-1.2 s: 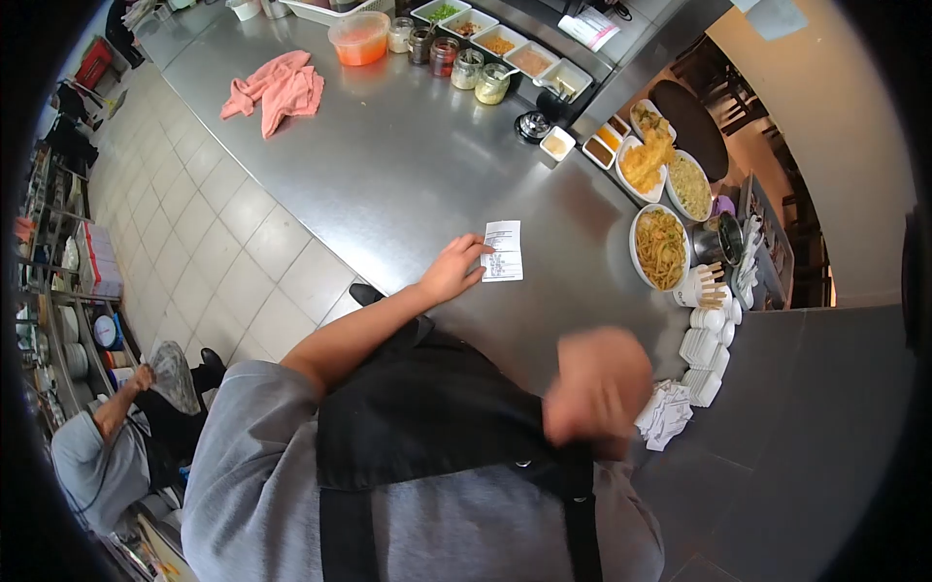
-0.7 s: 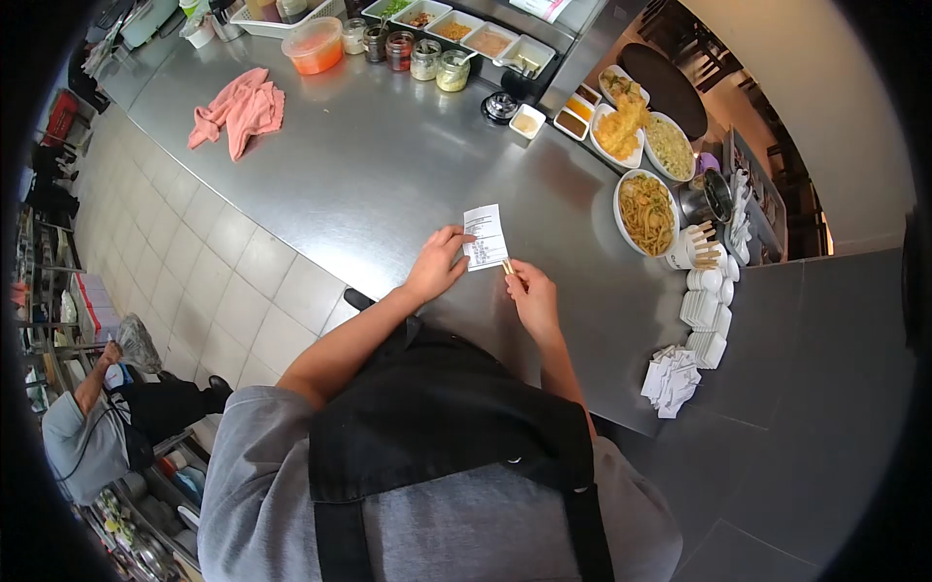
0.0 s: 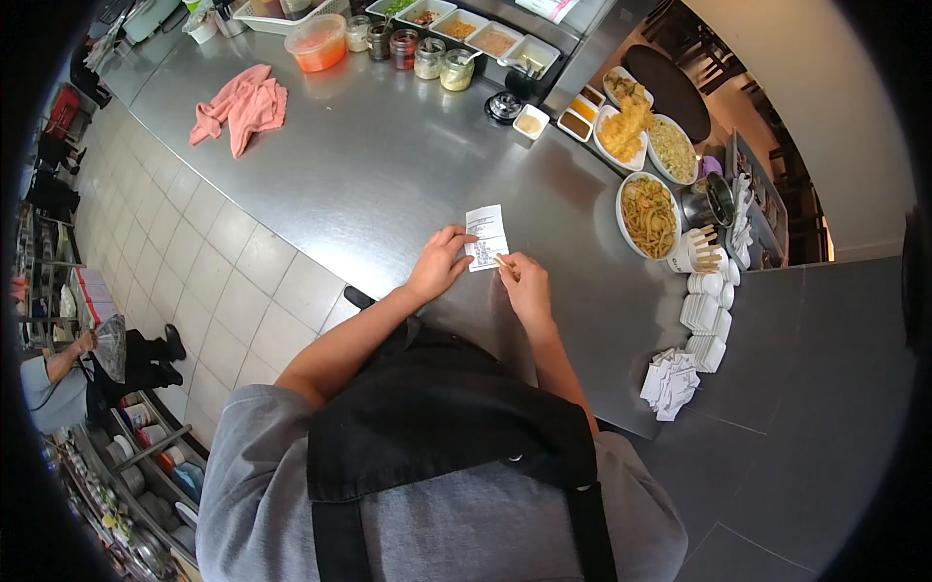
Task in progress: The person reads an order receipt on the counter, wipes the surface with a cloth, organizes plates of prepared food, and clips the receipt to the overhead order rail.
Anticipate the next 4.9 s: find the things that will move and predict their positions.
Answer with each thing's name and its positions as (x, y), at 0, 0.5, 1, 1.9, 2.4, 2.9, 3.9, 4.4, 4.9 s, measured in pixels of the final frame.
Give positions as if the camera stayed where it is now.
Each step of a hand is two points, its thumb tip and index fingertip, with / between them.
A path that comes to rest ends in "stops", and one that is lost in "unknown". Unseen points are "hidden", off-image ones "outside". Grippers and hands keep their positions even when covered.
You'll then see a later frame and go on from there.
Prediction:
white printed order receipt: (486, 236) (487, 237) (486, 235) (487, 236) (487, 236) (492, 184) (509, 5) hidden hidden
small wooden clothespin: (501, 262) (502, 258) (486, 263) (496, 257) (495, 258) (491, 255) (531, 258) stops
right hand: (503, 268)/(507, 262) (503, 264)/(508, 262) (488, 270)/(492, 266) (496, 265)/(501, 263) (496, 265)/(502, 266) (491, 262)/(497, 261) (535, 263)/(542, 264) stops

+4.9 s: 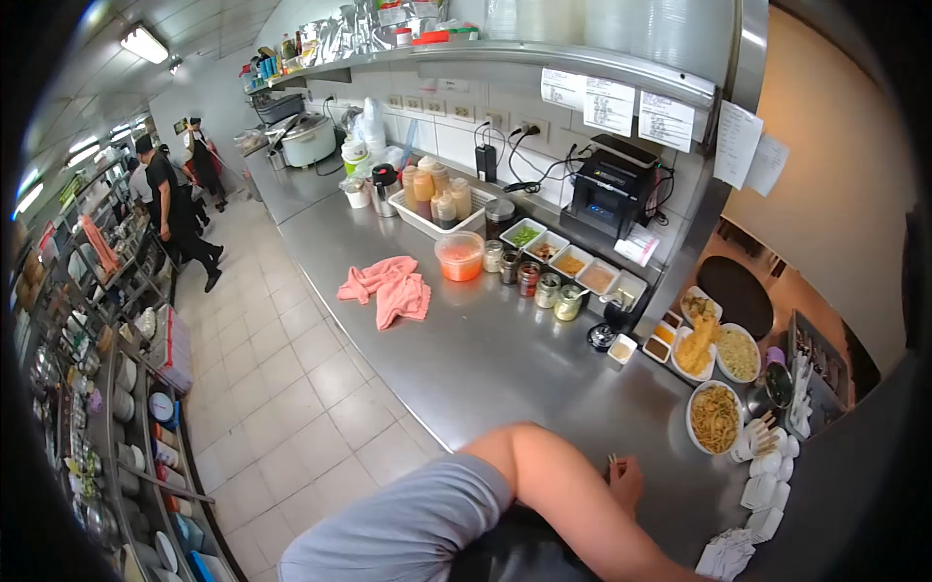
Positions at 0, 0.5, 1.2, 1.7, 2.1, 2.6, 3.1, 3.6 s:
small wooden clothespin: (612, 460) (613, 462) (613, 461) (613, 461) (613, 460) (613, 467) (620, 439) (522, 510)
left hand: outside outside (560, 128)/(563, 122) (550, 109)/(534, 110) (549, 100)/(530, 98) (540, 281)/(536, 283) (463, 448)/(466, 449) (457, 484)/(474, 472)
right hand: (615, 464)/(619, 467) (614, 467)/(619, 469) (617, 466)/(622, 467) (617, 465)/(621, 467) (617, 466)/(621, 468) (615, 472)/(622, 467) (618, 448)/(618, 444) (536, 499)/(540, 491)

